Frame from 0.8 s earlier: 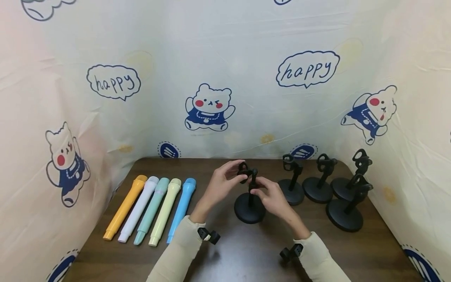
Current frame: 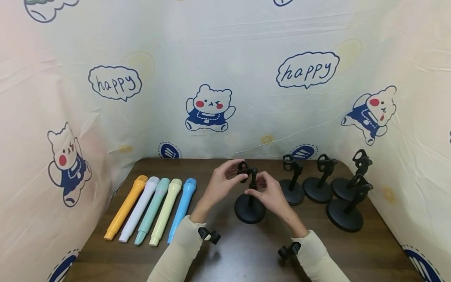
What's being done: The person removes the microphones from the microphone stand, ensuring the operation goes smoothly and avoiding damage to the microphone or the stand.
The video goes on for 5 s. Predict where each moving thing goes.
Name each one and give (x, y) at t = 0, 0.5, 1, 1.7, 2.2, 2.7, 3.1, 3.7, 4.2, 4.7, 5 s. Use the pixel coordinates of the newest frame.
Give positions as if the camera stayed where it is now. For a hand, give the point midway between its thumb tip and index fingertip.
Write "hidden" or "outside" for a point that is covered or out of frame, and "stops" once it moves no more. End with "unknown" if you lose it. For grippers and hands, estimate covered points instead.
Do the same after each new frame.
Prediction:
left hand: (239, 168) (239, 168) (239, 168) (239, 168) (238, 176) stops

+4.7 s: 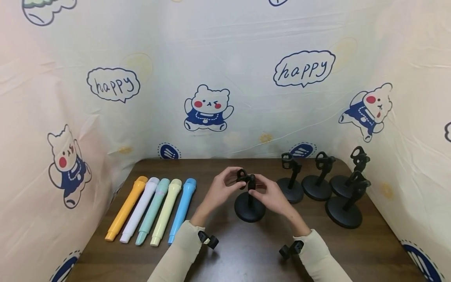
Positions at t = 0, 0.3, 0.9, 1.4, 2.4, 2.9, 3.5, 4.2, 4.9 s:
black microphone stand: (251, 197) (250, 196) (250, 197) (250, 197) (250, 197) (250, 197) (250, 198) (265, 200) (287, 204)
left hand: (238, 177) (237, 177) (237, 177) (238, 177) (237, 178) (237, 177) (238, 177) (235, 180) (222, 178)
right hand: (243, 185) (242, 187) (242, 187) (241, 186) (242, 186) (242, 187) (243, 190) (259, 192) (285, 195)

